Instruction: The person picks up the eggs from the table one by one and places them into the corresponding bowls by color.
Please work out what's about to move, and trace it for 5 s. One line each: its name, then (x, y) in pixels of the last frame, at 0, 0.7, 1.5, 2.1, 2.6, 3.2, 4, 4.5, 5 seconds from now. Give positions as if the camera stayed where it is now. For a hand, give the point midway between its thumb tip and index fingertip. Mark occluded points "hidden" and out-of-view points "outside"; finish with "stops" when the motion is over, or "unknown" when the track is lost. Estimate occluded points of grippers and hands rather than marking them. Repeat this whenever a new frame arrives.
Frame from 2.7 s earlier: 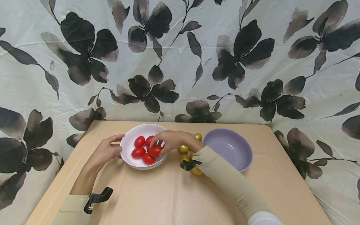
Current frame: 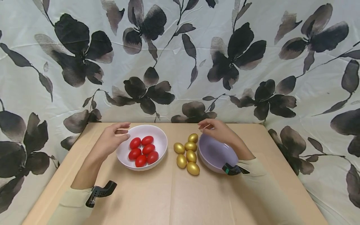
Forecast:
gold egg: (182, 161) (182, 161) (182, 161) (182, 161) (181, 162) (180, 162) (181, 163) (184, 160) (191, 151)
left hand: (127, 130) (146, 139) (169, 152) (180, 160) (182, 160) (181, 160) (181, 163) (186, 159) (192, 151)
right hand: (199, 128) (229, 130) (240, 140) stops

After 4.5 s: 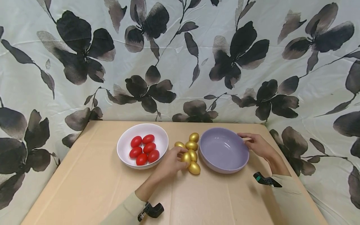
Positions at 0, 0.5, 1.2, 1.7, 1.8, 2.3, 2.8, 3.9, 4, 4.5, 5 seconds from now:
gold egg: (186, 158) (193, 150) (206, 146) (212, 144) (214, 145) (220, 147) (220, 155) (225, 150) stops
left hand: (187, 158) (194, 150) (207, 145) (213, 144) (215, 145) (222, 148) (220, 158) (203, 130) (201, 129) (196, 128) (194, 130)

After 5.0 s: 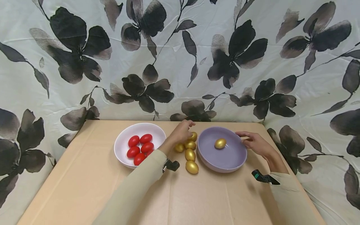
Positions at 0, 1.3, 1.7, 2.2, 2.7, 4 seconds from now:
gold egg: (192, 136) (191, 134) (191, 131) (191, 129) (190, 128) (203, 134)
left hand: (192, 130) (191, 133) (190, 131) (190, 129) (191, 127) (204, 134)

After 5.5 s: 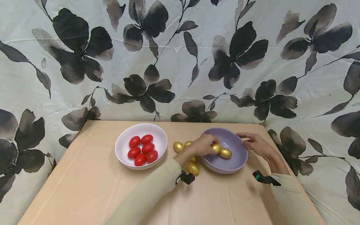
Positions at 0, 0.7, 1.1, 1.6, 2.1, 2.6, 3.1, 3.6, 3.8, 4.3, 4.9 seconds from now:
gold egg: (215, 148) (217, 152) (216, 155) (215, 158) stops
left hand: (217, 150) (219, 153) (217, 154) (209, 139) (196, 135) (194, 140) (193, 143) (193, 143) (193, 143) (193, 142) (193, 139)

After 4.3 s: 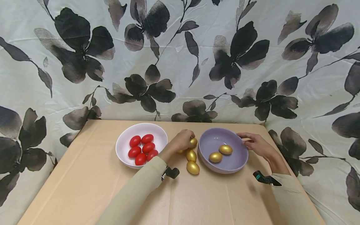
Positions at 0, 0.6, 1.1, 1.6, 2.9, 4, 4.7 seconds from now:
gold egg: (192, 143) (192, 138) (193, 135) (195, 134) (209, 142) (215, 150) (216, 152)
left hand: (194, 142) (193, 139) (193, 136) (196, 135) (210, 143) (216, 151) (216, 151)

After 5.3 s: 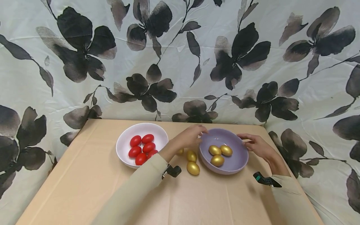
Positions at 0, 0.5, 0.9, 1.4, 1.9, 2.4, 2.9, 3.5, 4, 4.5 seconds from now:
gold egg: (180, 151) (180, 151) (180, 151) (182, 148) (185, 146) (186, 142) (189, 140) (194, 137) (200, 136) (207, 139)
left hand: (204, 138) (189, 142) (183, 147) (183, 146) (185, 146) (186, 144) (189, 141) (195, 138) (202, 137) (209, 140)

